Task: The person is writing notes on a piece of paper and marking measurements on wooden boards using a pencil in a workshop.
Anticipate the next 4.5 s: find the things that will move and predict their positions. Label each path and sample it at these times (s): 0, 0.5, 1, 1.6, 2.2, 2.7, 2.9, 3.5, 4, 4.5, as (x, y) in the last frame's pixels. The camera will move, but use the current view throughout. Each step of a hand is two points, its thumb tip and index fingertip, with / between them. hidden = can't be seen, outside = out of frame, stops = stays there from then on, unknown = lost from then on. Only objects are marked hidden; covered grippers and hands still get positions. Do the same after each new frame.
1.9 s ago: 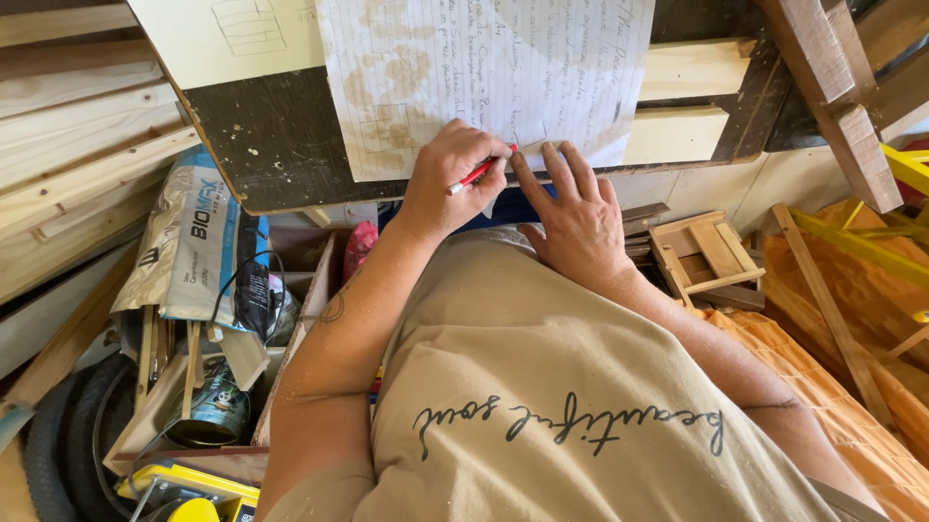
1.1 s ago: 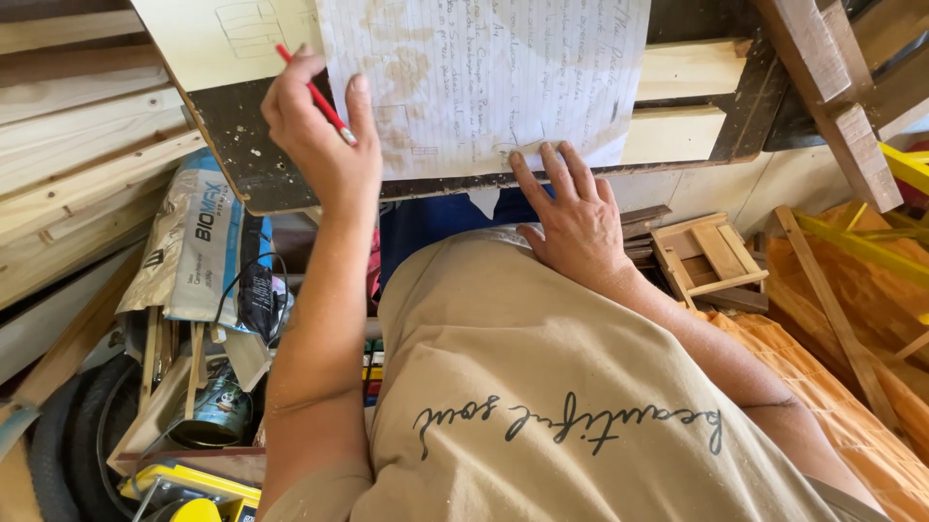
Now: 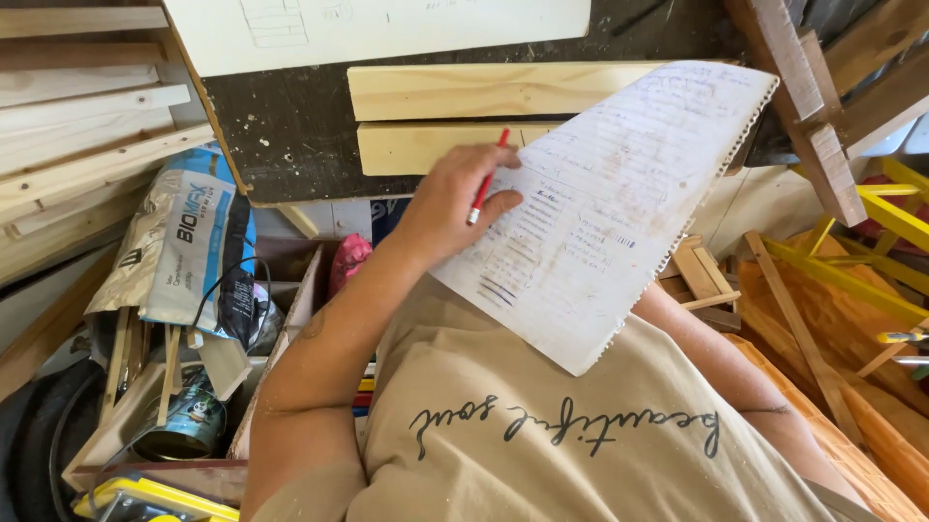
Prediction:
red pencil: (488, 177) (476, 220) (529, 212) (503, 205) (491, 177) (485, 173) (487, 175) (488, 175) (493, 182) (504, 178)
stained sheet of handwritten notepaper: (598, 210) (622, 197) (515, 78) (530, 60) (512, 62) (510, 59) (510, 64) (508, 66) (508, 69) (515, 73)
left hand: (521, 197)/(517, 165) (517, 250)/(504, 203) (569, 226)/(559, 209) (541, 203)/(548, 205) (511, 169)/(514, 164) (507, 154)/(509, 153) (508, 154)/(511, 152) (508, 160)/(510, 163) (511, 170)/(515, 173) (525, 168)/(526, 167)
right hand: (535, 232)/(548, 190) (534, 231)/(555, 194) (535, 204)/(556, 175) (560, 159)/(565, 158) (573, 156)/(576, 159) (573, 155)/(576, 158) (572, 154)/(575, 159) (573, 156)/(573, 160) (572, 157)/(573, 159) (577, 160)/(576, 166)

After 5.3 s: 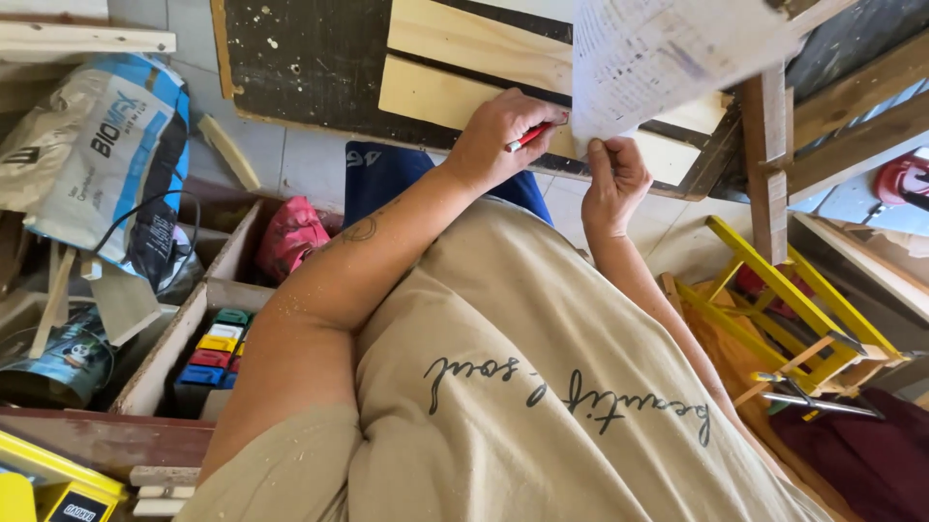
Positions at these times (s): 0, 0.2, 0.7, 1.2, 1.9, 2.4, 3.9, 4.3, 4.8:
red pencil: (534, 133) (535, 133) (536, 136) (536, 135) (553, 166) (548, 164) (504, 215) (484, 177) (491, 136)
stained sheet of handwritten notepaper: (660, 46) (661, 50) (658, 51) (654, 55) (649, 57) (645, 55) (537, 58) stops
left hand: (555, 131)/(566, 120) (554, 131)/(565, 124) (551, 132)/(560, 130) (551, 132)/(557, 131) (546, 161)/(556, 144) (529, 154)/(561, 118) (498, 204)/(496, 207) (522, 162)/(498, 195) (510, 106)/(521, 137)
right hand: (597, 144)/(597, 156) (598, 143)/(597, 155) (598, 144)/(596, 155) (596, 143)/(596, 156) (595, 141)/(592, 151) (595, 141)/(591, 150) (550, 164)/(562, 132) (539, 168)/(550, 133) (535, 169)/(555, 133)

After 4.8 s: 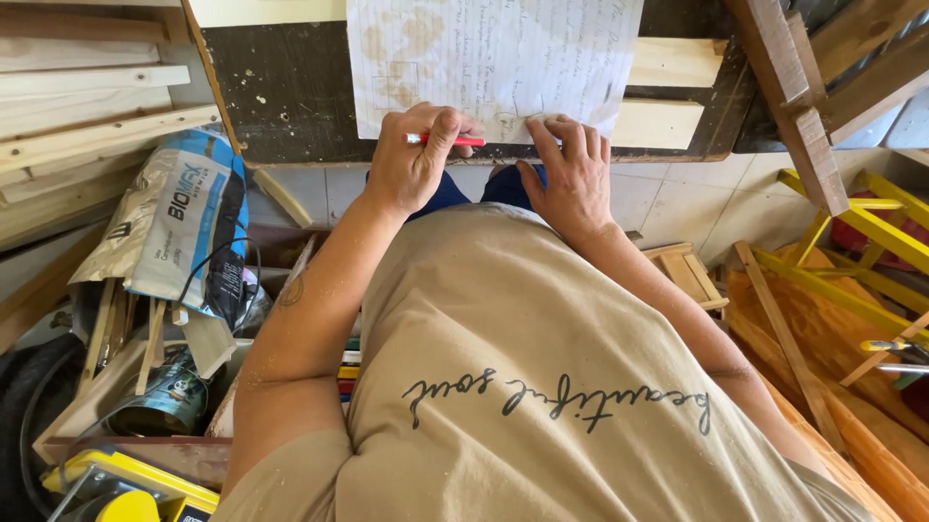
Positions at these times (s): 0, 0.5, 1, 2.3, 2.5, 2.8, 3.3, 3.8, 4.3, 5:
red pencil: (446, 141) (460, 131) (458, 126) (466, 133) (465, 132) (465, 130) (465, 129) (480, 125) stops
left hand: (452, 110)/(480, 135) (472, 117)/(495, 122) (481, 130)/(494, 107) (491, 121)/(497, 119) (490, 119)/(495, 118) (488, 119)/(495, 117) (489, 118)/(494, 116) (505, 114)/(506, 112) stops
right hand: (520, 161)/(529, 123) (520, 159)/(537, 119) (519, 159)/(530, 122) (506, 176)/(515, 111) (504, 176)/(513, 110) (504, 176)/(520, 108) (511, 173)/(543, 104) (513, 175)/(517, 115) (513, 176)/(518, 120) (513, 181)/(520, 123)

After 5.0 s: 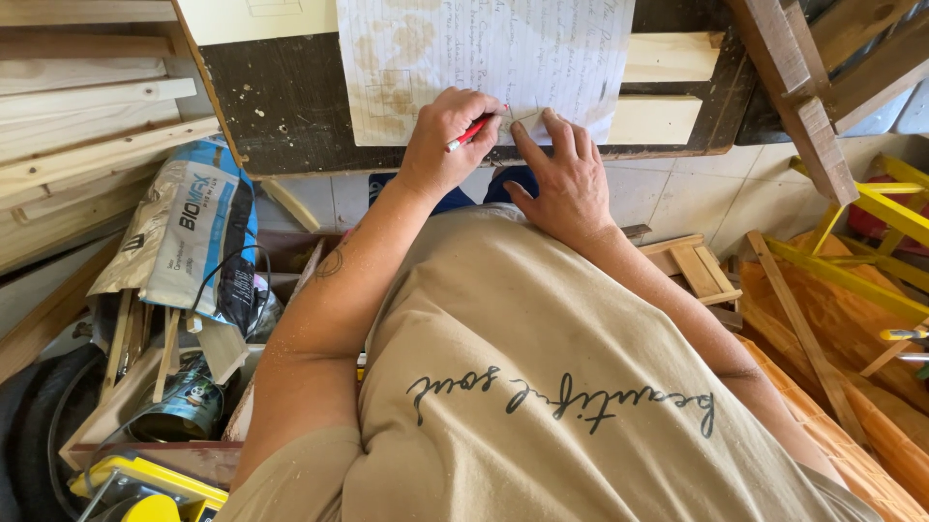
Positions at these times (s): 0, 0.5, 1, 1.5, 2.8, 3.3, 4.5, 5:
red pencil: (473, 130) (479, 138) (483, 133) (499, 127) (502, 121) (502, 124) (504, 121) (506, 128)
left hand: (496, 118)/(502, 116) (503, 127)/(507, 126) (509, 123)/(512, 122) (522, 116)/(526, 115) (528, 114)/(532, 106) (528, 118)/(532, 111) stops
right hand: (511, 184)/(516, 126) (512, 187)/(518, 124) (509, 189)/(539, 106) (515, 186)/(539, 108) (518, 186)/(536, 115) (519, 186)/(533, 116) (519, 188)/(528, 119) (521, 187)/(528, 122)

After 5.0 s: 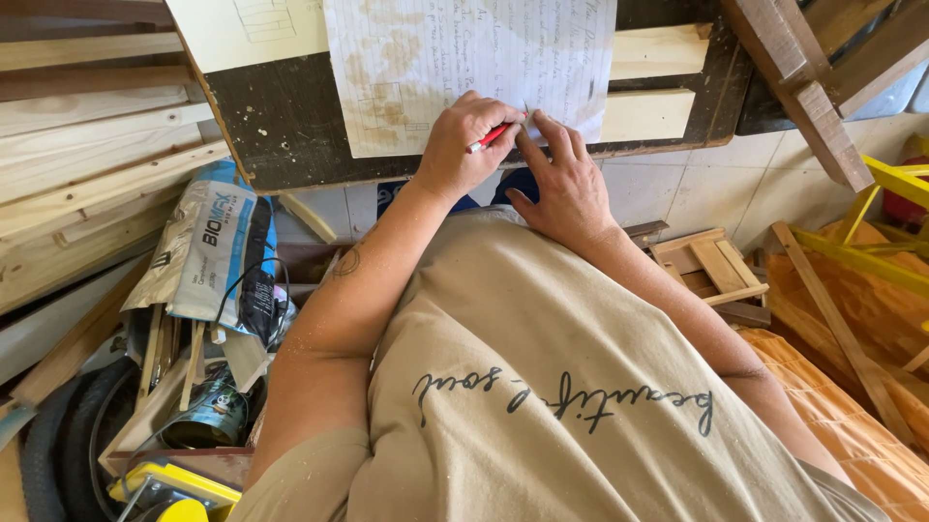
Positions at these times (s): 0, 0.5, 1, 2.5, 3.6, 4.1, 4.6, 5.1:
red pencil: (495, 135) (493, 136) (492, 131) (476, 147) (468, 142) (468, 144) (468, 145) (463, 137)
left hand: (517, 122)/(520, 120) (517, 127)/(520, 124) (519, 120)/(520, 116) (499, 134)/(499, 138) (490, 131)/(494, 131) (492, 132)/(492, 135) (491, 131)/(491, 133) (483, 121)/(485, 125)

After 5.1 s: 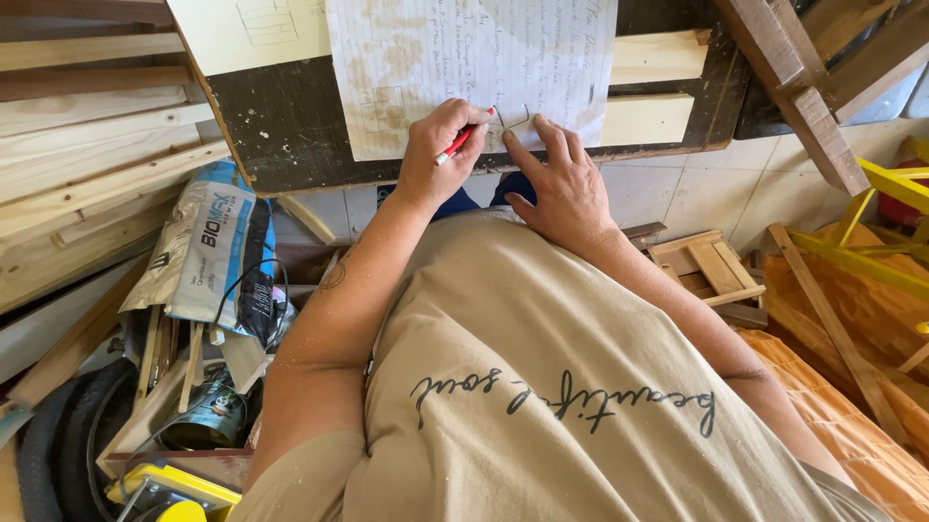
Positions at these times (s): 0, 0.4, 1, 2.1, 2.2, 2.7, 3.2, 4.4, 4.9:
red pencil: (463, 138) (465, 140) (466, 146) (454, 160) (454, 156) (502, 107) (500, 113) (409, 133) (303, 109)
left hand: (483, 122)/(485, 126) (488, 127)/(489, 131) (488, 134)/(489, 137) (462, 161)/(472, 148) (466, 152)/(478, 130) (516, 109)/(518, 113) (517, 110)/(516, 116) (421, 122)/(423, 127) (336, 95)/(317, 89)

